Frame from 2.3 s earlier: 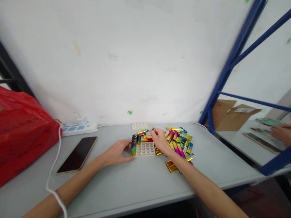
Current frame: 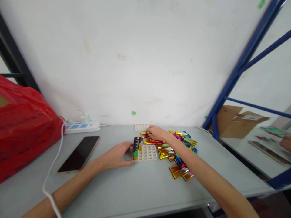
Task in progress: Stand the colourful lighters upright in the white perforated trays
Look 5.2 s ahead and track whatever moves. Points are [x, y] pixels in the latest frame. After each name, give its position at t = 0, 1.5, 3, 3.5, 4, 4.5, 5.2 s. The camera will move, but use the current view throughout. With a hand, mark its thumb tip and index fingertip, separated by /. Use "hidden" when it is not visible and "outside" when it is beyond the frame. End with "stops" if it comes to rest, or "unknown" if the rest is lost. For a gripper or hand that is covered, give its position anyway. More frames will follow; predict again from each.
green-gold lighter: [145, 133] [158, 134] [143, 147] stops
silver-gold lighter: hidden hidden hidden hidden [165, 136] [161, 128] [157, 129]
right hand: [148, 134]/[146, 134] [154, 127]/[152, 132] [141, 146]/[144, 145] [145, 142]/[149, 144] [164, 136]/[161, 136] [163, 131]/[161, 131] [157, 128]/[154, 132]

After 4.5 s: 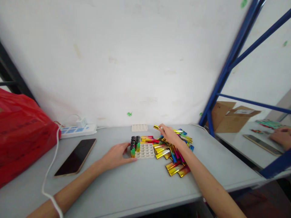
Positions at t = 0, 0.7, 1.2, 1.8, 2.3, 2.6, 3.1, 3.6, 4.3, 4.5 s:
silver-gold lighter: [158, 128] [152, 129] [151, 136] [144, 148] [139, 148] stops
blue-gold lighter: hidden hidden hidden hidden hidden hidden [160, 136] [157, 133] [151, 139] [149, 139]
right hand: [159, 130]/[158, 131] [151, 128]/[149, 132] [147, 133]/[152, 142] [140, 145]/[145, 149] [137, 152]/[144, 151] [160, 137]/[155, 135] [162, 137]/[160, 136] [156, 126]/[155, 131] [144, 137]/[149, 145] [143, 138]/[145, 143]

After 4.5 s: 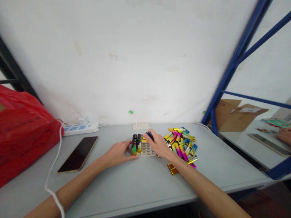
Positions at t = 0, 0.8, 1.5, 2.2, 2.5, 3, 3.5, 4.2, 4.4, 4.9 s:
blue-gold lighter: [150, 136] [139, 149] stops
red-gold lighter: hidden hidden [156, 137] [158, 132] [157, 132] [154, 135] [146, 139] [144, 140] stops
right hand: [144, 135]/[147, 140] [137, 149]/[145, 150] [151, 140]/[153, 139] [157, 124]/[155, 131] [154, 125]/[157, 136] [152, 127]/[149, 137] [144, 139]/[144, 137] [144, 142]/[142, 139] [143, 142]/[141, 139] [149, 137]/[146, 134]

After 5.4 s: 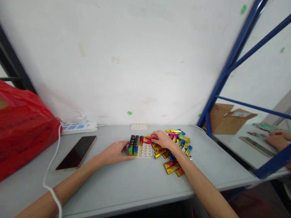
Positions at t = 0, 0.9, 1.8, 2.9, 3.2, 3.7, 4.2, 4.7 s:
red-gold lighter: [151, 137] [152, 133] [156, 130] [149, 134] [145, 142] [142, 143] [142, 140] [142, 140]
right hand: [152, 140]/[151, 137] [154, 132]/[154, 128] [155, 124]/[155, 126] [145, 134]/[146, 136] [142, 139]/[145, 141] [143, 140]/[149, 144] [175, 132]/[174, 131] [164, 128]/[163, 128]

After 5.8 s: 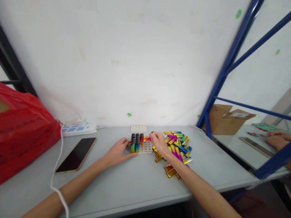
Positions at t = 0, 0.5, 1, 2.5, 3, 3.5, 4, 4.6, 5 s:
silver-gold lighter: [152, 134] [147, 144] [141, 145] [141, 144] [141, 144] [141, 144] [141, 144] [141, 144] hidden
magenta-gold lighter: hidden hidden hidden [152, 133] [151, 134] [156, 132] [157, 134] [144, 144] [142, 146]
left hand: [137, 154]/[133, 147] [135, 155]/[131, 149] [136, 155]/[131, 149] [133, 158]/[128, 150] [138, 155]/[132, 149] stops
right hand: [150, 133]/[154, 141] [143, 140]/[148, 146] [143, 143]/[144, 146] [154, 135]/[152, 134] [152, 128]/[151, 127] [150, 129]/[152, 135] [151, 131]/[155, 138] [143, 142]/[147, 146] [141, 147]/[141, 146]

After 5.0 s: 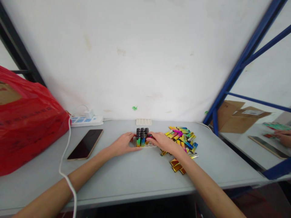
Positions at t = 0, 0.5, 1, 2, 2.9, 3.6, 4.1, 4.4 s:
red-gold lighter: [152, 134] [152, 134] [152, 134] [160, 127] [155, 130] [148, 140] stops
right hand: [147, 140]/[147, 139] [156, 129]/[154, 130] [154, 135]/[153, 134] [159, 122]/[157, 127] [153, 131]/[153, 132] [146, 142]/[147, 142] [161, 135]/[160, 134] [164, 139]/[162, 137]

